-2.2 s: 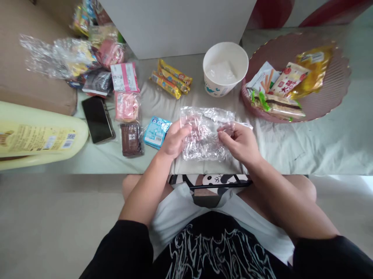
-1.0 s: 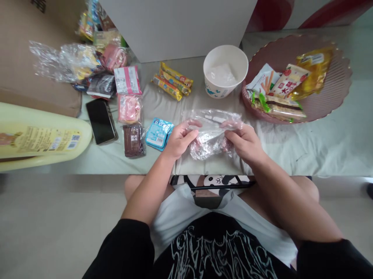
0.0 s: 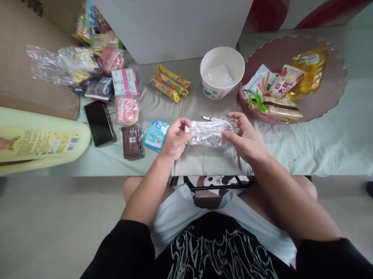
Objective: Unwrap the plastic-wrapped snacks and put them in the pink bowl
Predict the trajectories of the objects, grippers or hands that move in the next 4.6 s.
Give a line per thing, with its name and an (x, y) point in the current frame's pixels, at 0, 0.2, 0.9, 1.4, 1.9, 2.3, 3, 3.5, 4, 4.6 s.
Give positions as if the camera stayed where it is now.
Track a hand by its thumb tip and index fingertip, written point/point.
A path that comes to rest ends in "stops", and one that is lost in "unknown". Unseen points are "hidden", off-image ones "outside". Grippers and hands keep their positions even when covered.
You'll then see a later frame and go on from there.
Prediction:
clear plastic wrap: (210, 133) (209, 135) (206, 145) (208, 147) (210, 146) (194, 136) hidden hidden hidden hidden
bundle of yellow snack sticks: (170, 83) (170, 83) (170, 83) (170, 83) (170, 83) (170, 83) (170, 83) (175, 86) (173, 73) (176, 114)
white craft knife: (212, 119) (212, 119) (212, 119) (212, 119) (212, 119) (212, 119) (212, 119) (212, 119) (223, 122) (223, 119)
left hand: (195, 135)/(188, 127) (195, 136)/(189, 124) (192, 139)/(197, 126) (207, 152)/(213, 136) (206, 144)/(210, 136) (192, 139)/(181, 139) (224, 91)/(225, 89) (177, 87)/(174, 73) (173, 84)/(173, 71) (186, 127)/(186, 117)
right hand: (220, 133)/(225, 118) (219, 134)/(224, 120) (207, 157)/(211, 158) (206, 154)/(209, 159) (209, 147)/(213, 136) (227, 127)/(229, 133) (261, 123)/(245, 131) (233, 135)/(230, 138) (229, 130)/(223, 122) (226, 129)/(220, 124)

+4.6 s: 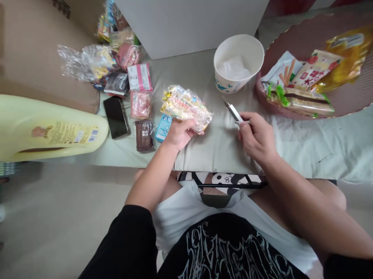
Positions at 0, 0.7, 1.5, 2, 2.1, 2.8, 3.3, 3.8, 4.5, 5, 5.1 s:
bundle of yellow snack sticks: (186, 109) (208, 109) (207, 107) (198, 99) (196, 98) (183, 95) (210, 107) (212, 109) (195, 103) (215, 120) (217, 121)
clear plastic wrap: (189, 109) (209, 110) (208, 107) (199, 99) (198, 98) (185, 95) (213, 106) (215, 109) (211, 105) (226, 120) (227, 122)
white craft knife: (235, 114) (228, 117) (224, 121) (224, 125) (223, 124) (223, 123) hidden hidden (235, 120) stops
left hand: (196, 120)/(197, 111) (215, 126)/(208, 128) (213, 124)/(211, 119) (193, 97)/(205, 95) (190, 95)/(203, 89) (165, 87)/(184, 82) (207, 114)/(210, 105) (213, 116)/(214, 103) (193, 109)/(184, 93) (209, 122)/(197, 106) (220, 134)/(208, 113)
right hand: (238, 125)/(231, 120) (231, 124)/(225, 123) (227, 127)/(221, 122) (226, 130)/(222, 126) (226, 130)/(222, 126) (227, 128)/(223, 125) (219, 131)/(226, 122) (224, 123)/(219, 124) (250, 117)/(245, 105) (241, 125)/(238, 119) (239, 126)/(238, 119)

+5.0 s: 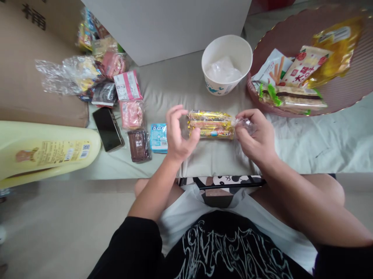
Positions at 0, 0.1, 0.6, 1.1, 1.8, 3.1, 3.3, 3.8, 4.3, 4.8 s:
bundle of yellow snack sticks: (210, 125) (212, 125) (209, 130) (206, 143) (208, 145) (214, 149) (215, 153) (241, 148) (316, 138) (297, 78)
clear plastic wrap: (221, 124) (223, 125) (209, 128) (210, 155) (216, 156) (208, 145) (210, 142) (217, 133) (216, 144) (208, 125)
left hand: (204, 128)/(190, 112) (217, 139)/(202, 118) (167, 122)/(167, 127) (194, 182)/(198, 185) (192, 148)/(195, 143) (192, 134)/(187, 139) (194, 135)/(191, 139) (196, 128)/(184, 130) (193, 133)/(183, 132) (190, 139)/(182, 138)
right hand: (238, 127)/(234, 121) (236, 128)/(233, 121) (248, 128)/(244, 119) (225, 158)/(220, 160) (235, 150)/(234, 130) (216, 147)/(211, 148) (216, 151)/(214, 153) (233, 153)/(231, 142) (260, 149)/(289, 130) (283, 133)/(298, 95)

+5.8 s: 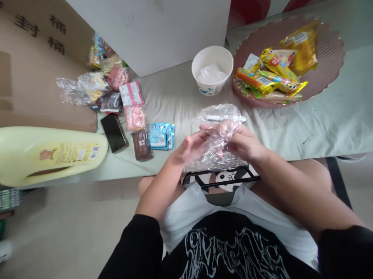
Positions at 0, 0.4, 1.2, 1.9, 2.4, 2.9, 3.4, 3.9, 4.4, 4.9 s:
clear plastic wrap: (217, 138) (205, 135) (209, 127) (195, 134) (187, 139) (183, 137) (188, 138) (193, 144) (191, 145) (197, 133)
left hand: (192, 131)/(210, 132) (196, 126)/(190, 130) (193, 125)/(191, 128) (170, 123)/(169, 121) (179, 148)/(193, 133) (159, 137)/(167, 130) (163, 140)/(171, 147) (171, 142)/(185, 138) (162, 126)/(171, 121) (168, 118)/(177, 112)
right hand: (219, 137)/(222, 138) (221, 121)/(221, 127) (237, 109)/(236, 112) (226, 139)/(217, 135) (222, 143)/(203, 129) (222, 122)/(205, 120) (224, 124)/(222, 119) (216, 128)/(219, 126) (233, 116)/(216, 115) (226, 125)/(226, 107)

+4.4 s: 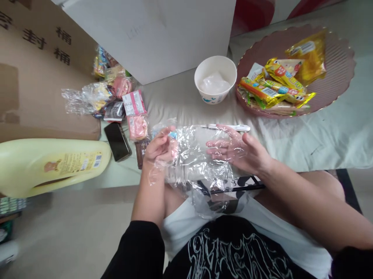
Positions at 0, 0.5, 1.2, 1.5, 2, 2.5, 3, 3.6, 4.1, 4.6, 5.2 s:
clear plastic wrap: (195, 157) (202, 145) (208, 139) (203, 137) (204, 132) (206, 148) (201, 145) (204, 153) (212, 127) (212, 130) (208, 128)
left hand: (166, 137)/(174, 131) (171, 128)/(180, 122) (177, 136)/(180, 137) (165, 129)/(166, 132) unknown
right hand: (240, 131)/(221, 126) (232, 139)/(231, 119) (245, 125)/(248, 123) (238, 139)/(238, 127) (243, 130)/(242, 131) (248, 124)/(249, 128) (232, 141)/(231, 131) (219, 166)/(233, 165) (225, 127)/(232, 131) (221, 136)/(231, 140) (230, 152)/(226, 147)

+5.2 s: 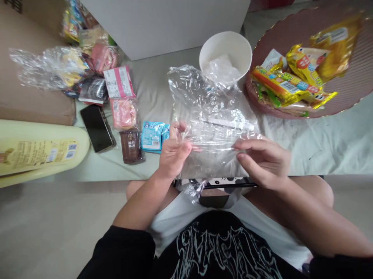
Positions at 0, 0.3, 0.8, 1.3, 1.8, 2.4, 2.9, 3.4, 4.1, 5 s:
clear plastic wrap: (211, 124) (217, 113) (217, 141) (219, 156) (214, 155) (220, 139) (221, 136) (219, 148) (212, 131) (227, 141)
left hand: (191, 148)/(196, 152) (204, 159)/(200, 153) (209, 171)/(215, 165) (210, 176)/(219, 165) (196, 145)/(201, 136) (189, 131)/(188, 121) (207, 137)/(213, 137) (188, 134)/(192, 146) (190, 134)/(185, 122) (215, 139)/(217, 145)
right hand: (234, 154)/(231, 149) (233, 144)/(228, 137) (223, 148)/(222, 153) (230, 163)/(237, 167) (229, 151)/(242, 131) (226, 134)/(238, 140) (231, 134)/(234, 134) (241, 135)/(234, 141) (223, 141)/(236, 145) (226, 139)/(231, 131)

